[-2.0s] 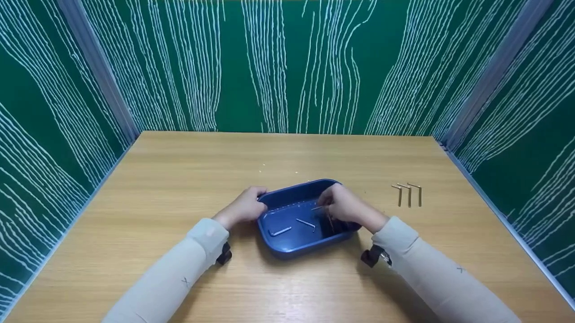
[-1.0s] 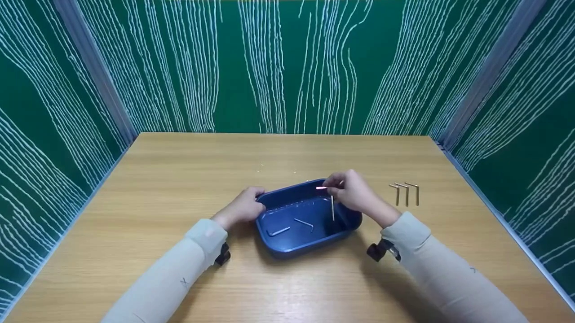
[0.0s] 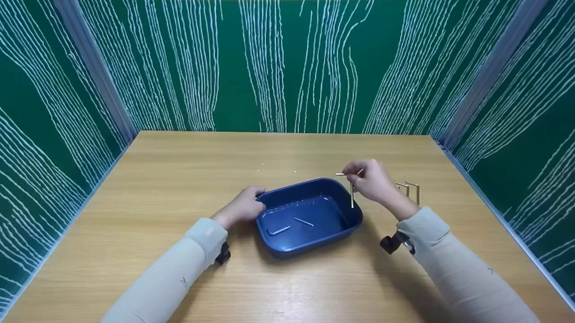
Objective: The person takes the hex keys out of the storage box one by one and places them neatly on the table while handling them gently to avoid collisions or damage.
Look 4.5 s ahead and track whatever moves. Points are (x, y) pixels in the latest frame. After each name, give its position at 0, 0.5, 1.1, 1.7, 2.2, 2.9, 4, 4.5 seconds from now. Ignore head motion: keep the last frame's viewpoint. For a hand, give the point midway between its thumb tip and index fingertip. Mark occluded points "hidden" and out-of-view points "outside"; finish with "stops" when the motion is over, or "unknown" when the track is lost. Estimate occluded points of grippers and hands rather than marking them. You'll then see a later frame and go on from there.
long brass-colored hex key: (351, 189) (360, 188) (367, 184) (375, 181) (383, 181) (389, 183) (388, 187) (387, 188)
right hand: (358, 174) (365, 173) (373, 170) (380, 167) (391, 166) (397, 171) (398, 180) (399, 183)

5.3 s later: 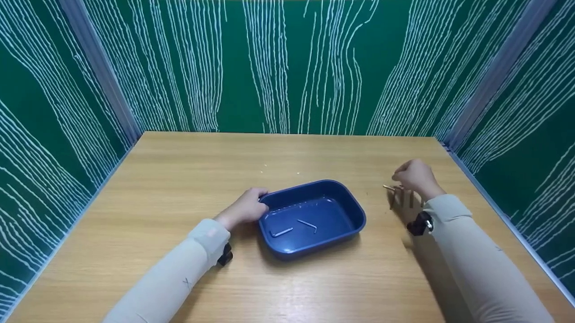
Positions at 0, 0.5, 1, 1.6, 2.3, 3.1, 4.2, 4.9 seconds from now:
right hand: (405, 175) (405, 165) (393, 164) (379, 167) (356, 178) (332, 195) (308, 215) (296, 227)

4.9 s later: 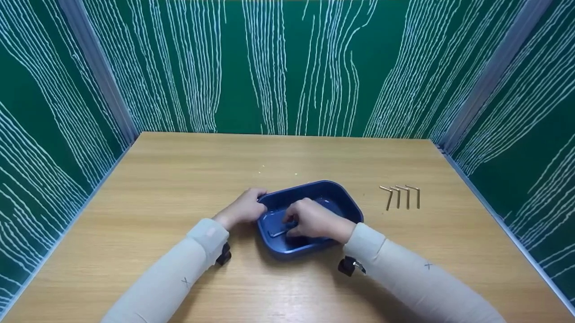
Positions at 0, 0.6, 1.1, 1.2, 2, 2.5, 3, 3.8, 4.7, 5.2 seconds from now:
short thick silver hex key: (279, 232) (280, 233) (281, 237) (281, 237) (287, 225) (289, 230) (292, 231) (299, 215) (314, 204) (323, 199)
right hand: (295, 227) (294, 233) (294, 234) (294, 234) (300, 224) (302, 228) (302, 229) (309, 213) (323, 201) (332, 195)

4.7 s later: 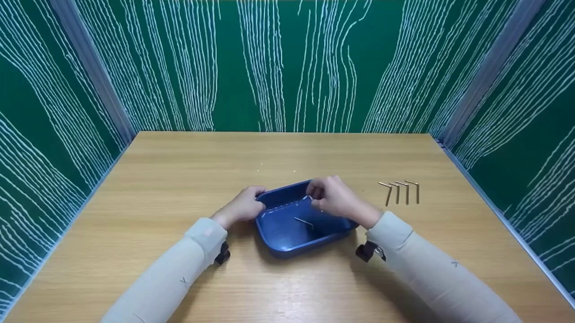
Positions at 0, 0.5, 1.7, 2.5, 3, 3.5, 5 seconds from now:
short thick silver hex key: (314, 201) (323, 195) (350, 177) (369, 172) (373, 176) (378, 178) (378, 187)
right hand: (322, 197) (332, 191) (358, 172) (378, 168) (383, 173) (389, 177) (390, 188)

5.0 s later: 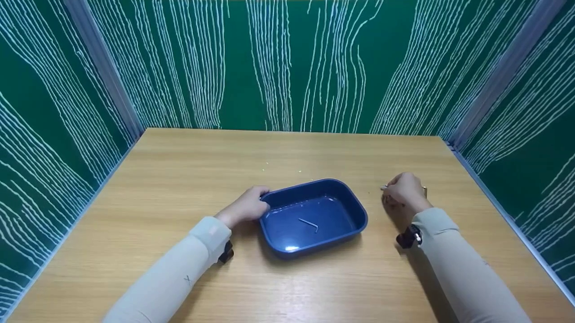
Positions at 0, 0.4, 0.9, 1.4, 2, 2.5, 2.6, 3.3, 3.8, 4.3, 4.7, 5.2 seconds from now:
right hand: (396, 191) (394, 194) (399, 177) (390, 173) (370, 174) (353, 182) (349, 185) (334, 204) (327, 217) (325, 223) (327, 222) (329, 220)

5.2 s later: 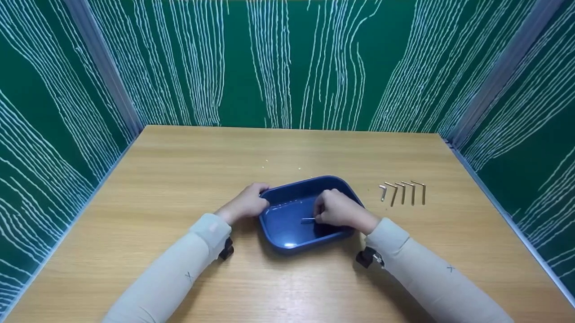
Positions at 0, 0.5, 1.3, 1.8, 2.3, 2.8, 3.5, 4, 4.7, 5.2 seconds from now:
small thin silver hex key: (310, 218) (314, 216) (319, 208) (326, 202) (328, 194) (340, 185) (355, 177) (365, 176) (371, 178) (371, 183)
right hand: (329, 217) (329, 213) (328, 207) (331, 199) (339, 190) (349, 182) (364, 173) (372, 170) (379, 173) (381, 178)

